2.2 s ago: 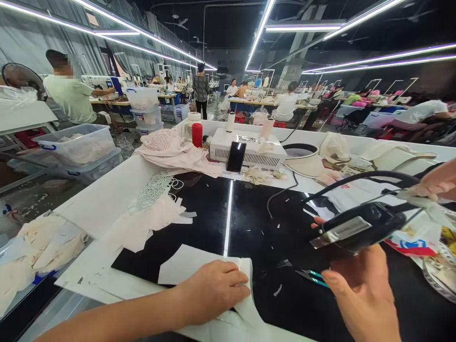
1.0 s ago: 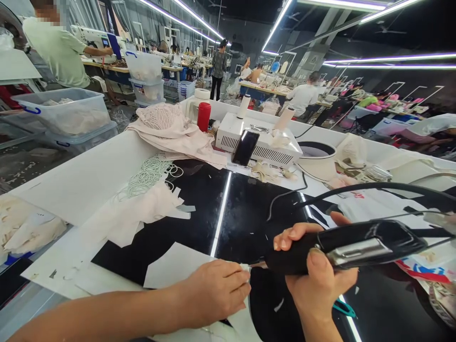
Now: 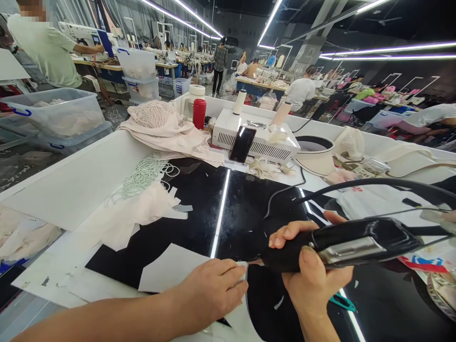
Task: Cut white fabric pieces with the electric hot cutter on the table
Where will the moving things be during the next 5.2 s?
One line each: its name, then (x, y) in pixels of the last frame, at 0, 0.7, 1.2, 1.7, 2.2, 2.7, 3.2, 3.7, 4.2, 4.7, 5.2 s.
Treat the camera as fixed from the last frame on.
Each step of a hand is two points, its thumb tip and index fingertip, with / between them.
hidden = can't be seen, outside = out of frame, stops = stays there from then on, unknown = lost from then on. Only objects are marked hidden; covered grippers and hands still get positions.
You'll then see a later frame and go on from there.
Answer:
black electric hot cutter: (341, 247) (340, 245) (332, 243) (337, 244) (322, 244) (394, 280) (400, 315) (370, 297) (352, 284) (366, 291) (374, 296)
white fabric piece: (196, 278) (195, 278) (194, 277) (193, 277) (193, 277) (193, 262) (192, 261) (193, 259) (195, 261) (191, 257) (192, 258)
left hand: (243, 290)/(246, 283) (242, 290)/(242, 282) (241, 284)/(243, 280) (234, 281)/(241, 280) (235, 281)/(241, 280) (225, 255)/(233, 247) (250, 303)/(249, 305) (248, 290)/(239, 301) (250, 290)/(247, 294) (243, 285)/(238, 294) (247, 288)/(240, 294)
right hand: (297, 240)/(324, 214) (294, 237)/(319, 216) (288, 233)/(315, 215) (291, 237)/(317, 215) (281, 234)/(308, 215) (313, 254)/(374, 235) (324, 289)/(371, 263) (300, 277)/(358, 276) (296, 274)/(335, 266) (303, 278)/(352, 277) (304, 278)/(360, 277)

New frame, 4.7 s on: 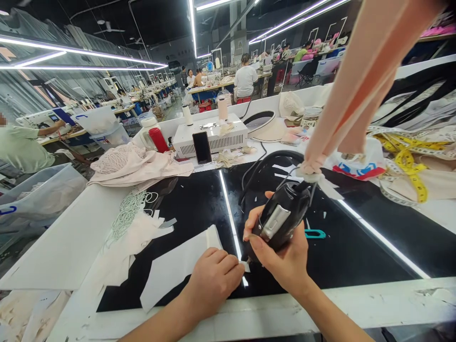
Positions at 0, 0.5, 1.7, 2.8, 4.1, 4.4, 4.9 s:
black electric hot cutter: (279, 219) (282, 219) (286, 225) (284, 222) (286, 219) (284, 220) (283, 226)
right hand: (246, 231)/(267, 214) (245, 231)/(270, 211) (250, 235)/(273, 212) (247, 231)/(271, 199) (248, 226)/(273, 195) (249, 227)/(267, 200) (246, 233)/(265, 203)

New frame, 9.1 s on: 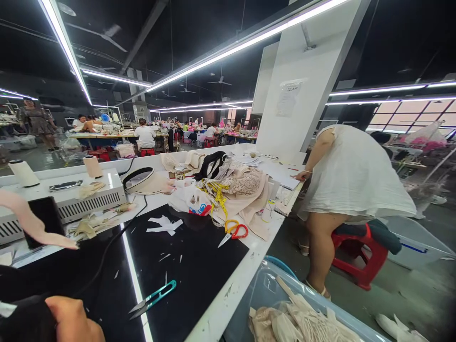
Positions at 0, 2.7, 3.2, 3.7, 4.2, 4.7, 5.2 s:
black electric hot cutter: hidden (146, 238) (135, 240) (125, 266) (113, 300) (107, 303) (101, 307)

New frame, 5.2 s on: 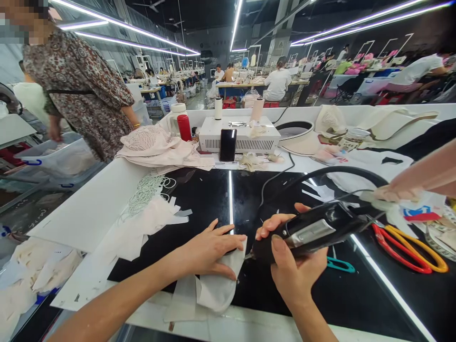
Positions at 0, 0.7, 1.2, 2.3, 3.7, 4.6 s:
black electric hot cutter: (310, 233) (303, 228) (290, 224) (289, 242) (335, 239) (319, 244)
white fabric piece: (215, 279) (213, 279) (211, 278) (211, 281) (212, 264) (207, 261)
left hand: (235, 281)/(245, 254) (232, 278)/(241, 257) (228, 281)/(246, 252) (229, 279)/(247, 248) (207, 262)/(222, 268) (242, 269)/(254, 263)
right hand: (268, 230)/(295, 208) (265, 228)/(292, 206) (256, 226)/(283, 207) (253, 241)/(279, 218) (291, 239)/(313, 216) (277, 240)/(308, 220)

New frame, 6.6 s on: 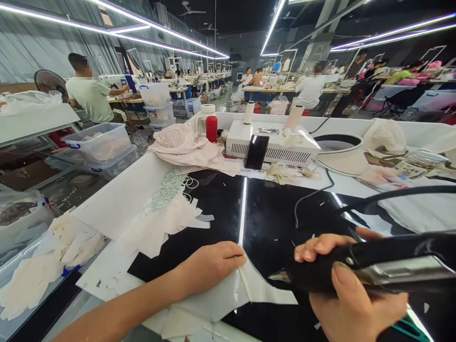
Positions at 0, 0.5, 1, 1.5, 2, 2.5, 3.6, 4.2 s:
black electric hot cutter: (381, 268) (312, 220) (313, 223) (324, 230) (351, 243) (338, 243) (376, 268) (418, 309)
white fabric piece: (232, 287) (235, 290) (232, 286) (233, 286) (233, 287) (232, 285) (232, 284) (226, 278)
left hand: (236, 263)/(246, 261) (239, 266)/(248, 263) (238, 264)/(247, 262) (236, 265)/(246, 264) (243, 271)/(252, 272) (241, 271)/(249, 275) (242, 273)/(247, 275) (254, 293)/(261, 294)
right hand: (324, 253)/(355, 231) (275, 219)/(296, 201) (276, 219)/(297, 204) (282, 225)/(304, 210) (297, 234)/(321, 217) (288, 238)/(312, 219) (308, 252)/(337, 233) (340, 281)/(374, 261)

